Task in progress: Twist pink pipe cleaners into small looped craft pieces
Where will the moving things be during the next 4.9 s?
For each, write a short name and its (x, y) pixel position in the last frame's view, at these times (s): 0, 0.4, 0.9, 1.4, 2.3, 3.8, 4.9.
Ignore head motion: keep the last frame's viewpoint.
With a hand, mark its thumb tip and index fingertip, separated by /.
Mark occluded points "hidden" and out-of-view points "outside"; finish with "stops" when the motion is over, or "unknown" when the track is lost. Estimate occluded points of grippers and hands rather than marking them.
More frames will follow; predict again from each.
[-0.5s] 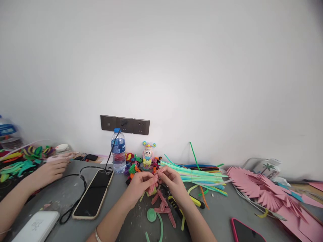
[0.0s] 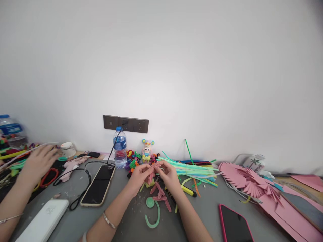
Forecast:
pink pipe cleaner: (151, 175) (151, 172) (151, 170) (151, 167) (152, 170) (153, 176) (152, 171)
left hand: (155, 166)/(153, 174) (154, 164)/(152, 170) (150, 164)/(150, 168) (149, 164)/(150, 166) (147, 163)/(148, 168) (155, 170)/(152, 177) (152, 165)/(147, 176)

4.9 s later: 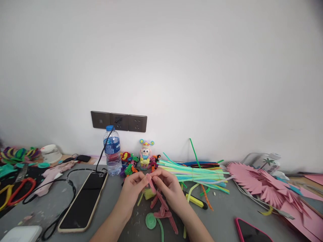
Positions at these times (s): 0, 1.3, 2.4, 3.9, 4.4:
pink pipe cleaner: (151, 182) (150, 177) (150, 171) (159, 178) (155, 172)
left hand: (151, 175)/(146, 188) (149, 178)/(149, 177) (146, 172)/(144, 166) (155, 183)/(154, 183) (153, 180)/(153, 181)
right hand: (154, 175)/(151, 179) (152, 178)/(153, 179) (152, 176)/(152, 181) (163, 167)/(160, 169) (155, 174)/(154, 176)

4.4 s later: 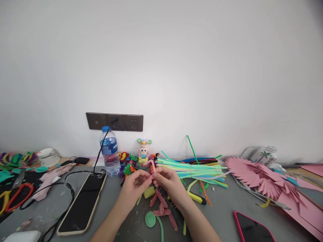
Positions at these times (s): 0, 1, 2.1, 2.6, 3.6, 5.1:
pink pipe cleaner: (153, 171) (156, 176) (152, 173) (150, 178) stops
left hand: (152, 179)/(151, 180) (153, 181)/(156, 182) (146, 173)/(146, 173) (147, 175)/(149, 174) (149, 175)/(149, 177) (153, 179)/(152, 184)
right hand: (153, 174)/(153, 176) (158, 170)/(158, 173) (151, 176)/(153, 179) (148, 178)/(149, 183) (158, 173)/(158, 180) (165, 164)/(155, 165)

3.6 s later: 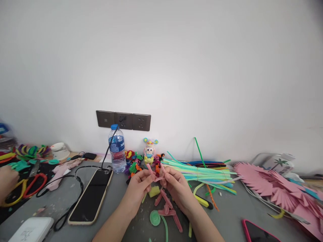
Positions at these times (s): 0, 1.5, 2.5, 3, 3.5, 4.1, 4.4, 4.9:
left hand: (156, 174)/(155, 176) (160, 178)/(158, 183) (159, 175)/(159, 180) (158, 175)/(159, 173) (163, 179)/(166, 187) (162, 179)/(163, 183) (159, 177)/(159, 183) (147, 166)/(145, 169)
right hand: (165, 173)/(165, 180) (172, 165)/(162, 164) (166, 169)/(163, 170) (166, 167)/(167, 171) (166, 167)/(166, 171) (165, 168)/(166, 171) (165, 169)/(165, 172) (164, 169)/(164, 173)

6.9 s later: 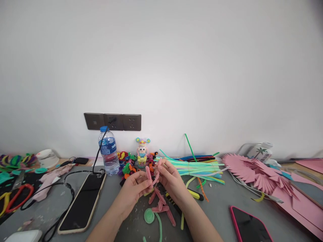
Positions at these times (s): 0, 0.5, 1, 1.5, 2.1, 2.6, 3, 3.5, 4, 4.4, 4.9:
pink pipe cleaner: (152, 179) (154, 180) (154, 180) (153, 178) (151, 177) (151, 176) (150, 179) (149, 184) (147, 181) (143, 177) (145, 175)
left hand: (152, 179)/(151, 180) (157, 189)/(152, 190) (156, 184)/(155, 186) (155, 184)/(154, 189) (153, 179)/(150, 183) (150, 178)/(150, 182) (152, 179)/(149, 184) (153, 179)/(151, 185) (149, 175)/(147, 182) (142, 170)/(142, 173) (146, 172)/(145, 171)
right hand: (159, 166)/(160, 170) (156, 169)/(155, 172) (154, 169)/(155, 172) (153, 170)/(154, 173) (154, 169)/(156, 172) (152, 173)/(156, 173) (150, 173)/(152, 173) (149, 173)/(153, 173) (149, 173)/(153, 176) (148, 176)/(143, 178) (147, 175)/(146, 177)

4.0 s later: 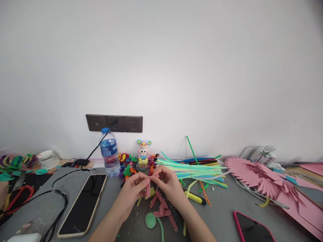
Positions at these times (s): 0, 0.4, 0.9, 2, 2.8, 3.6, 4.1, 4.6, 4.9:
pink pipe cleaner: (148, 184) (144, 180) (146, 177) (149, 178) (148, 183) (156, 183) (146, 176) (143, 174) (146, 176)
left hand: (150, 178)/(149, 184) (144, 172)/(143, 175) (147, 175)/(146, 174) (147, 175)/(148, 179) (150, 182)/(148, 180) (157, 189)/(155, 190) (150, 178)/(148, 182) (146, 175)/(145, 177) (151, 179)/(151, 180)
right hand: (150, 176)/(155, 179) (149, 179)/(144, 180) (148, 178)/(147, 179) (151, 175)/(153, 181) (152, 180)/(156, 187) (153, 172)/(156, 188) (150, 176)/(153, 180) stops

